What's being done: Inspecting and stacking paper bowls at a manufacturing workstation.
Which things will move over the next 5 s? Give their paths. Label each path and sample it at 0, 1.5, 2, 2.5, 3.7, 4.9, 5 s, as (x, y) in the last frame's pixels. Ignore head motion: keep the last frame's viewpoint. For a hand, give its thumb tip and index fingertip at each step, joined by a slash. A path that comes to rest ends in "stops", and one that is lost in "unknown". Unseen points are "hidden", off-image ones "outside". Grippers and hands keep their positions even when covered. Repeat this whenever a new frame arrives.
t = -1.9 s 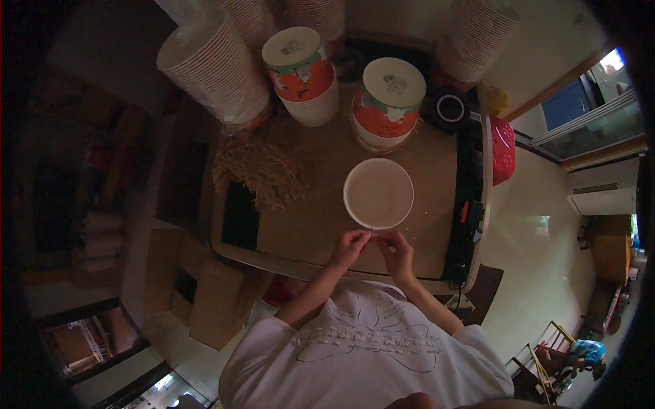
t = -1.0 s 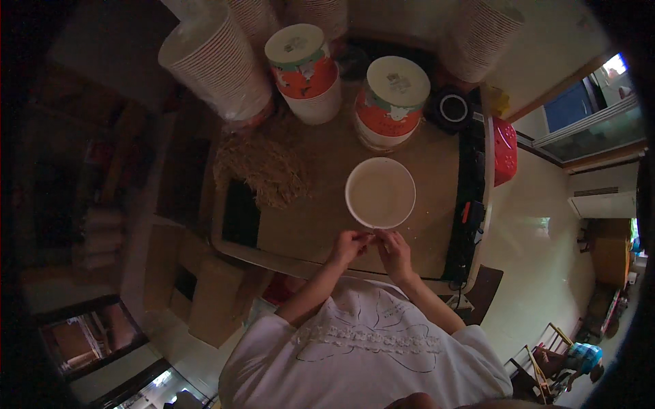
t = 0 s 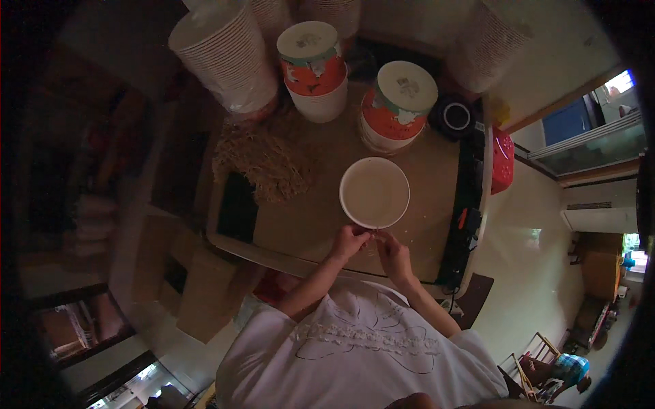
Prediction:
left hand: (369, 232)/(370, 235) (372, 236)/(374, 241) (373, 239)/(376, 240) (374, 236)/(375, 240) (366, 237)/(364, 232) (377, 221)/(376, 223) (375, 222)/(375, 223)

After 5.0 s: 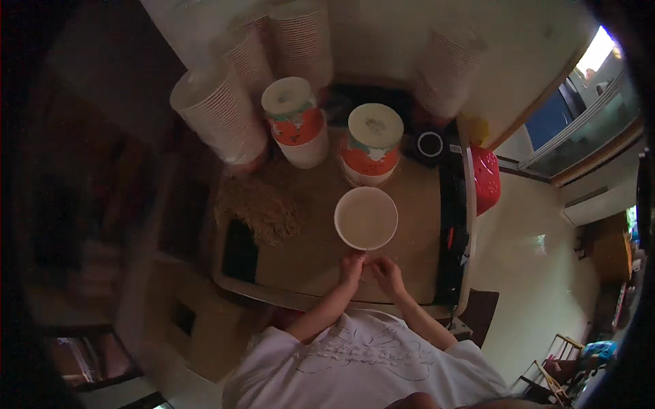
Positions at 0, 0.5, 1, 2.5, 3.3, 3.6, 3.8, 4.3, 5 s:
white paper bowl: (366, 218) (369, 217) (367, 217) (367, 218) (366, 220) (350, 229) (346, 234) stops
left hand: (366, 253)/(367, 255) (367, 257)/(369, 255) (365, 258)/(368, 259) (363, 261)/(366, 261) (364, 261)/(364, 257) (369, 255)/(368, 259) (369, 257)/(369, 261) (369, 259)/(370, 262) (368, 267)/(368, 270)

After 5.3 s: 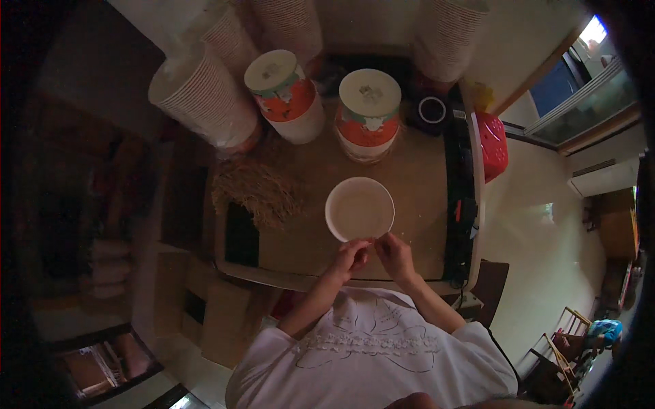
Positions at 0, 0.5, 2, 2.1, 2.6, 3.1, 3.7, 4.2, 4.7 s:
white paper bowl: (359, 211) (362, 209) (364, 196) (363, 196) (335, 235) (350, 260) (354, 259) (400, 249) (381, 263)
piece of brown twine: (376, 241) (376, 242) (373, 238) (372, 240) (384, 243) (380, 232) (371, 213) (376, 210) (381, 222)
left hand: (366, 244)/(372, 244) (369, 245)/(373, 240) (371, 239)/(373, 243) (369, 239)/(370, 241) (372, 246)/(372, 222) (368, 219)/(370, 209) (366, 223)/(366, 218) (370, 226)/(369, 226) (380, 220)/(379, 221)
right hand: (380, 246)/(381, 243) (382, 245)/(384, 243) (375, 250)/(373, 249) (375, 249)/(374, 249) (394, 238)/(395, 239) (388, 221)/(389, 219) (373, 206)/(374, 204) (377, 198)/(375, 193) (386, 224)/(386, 225)

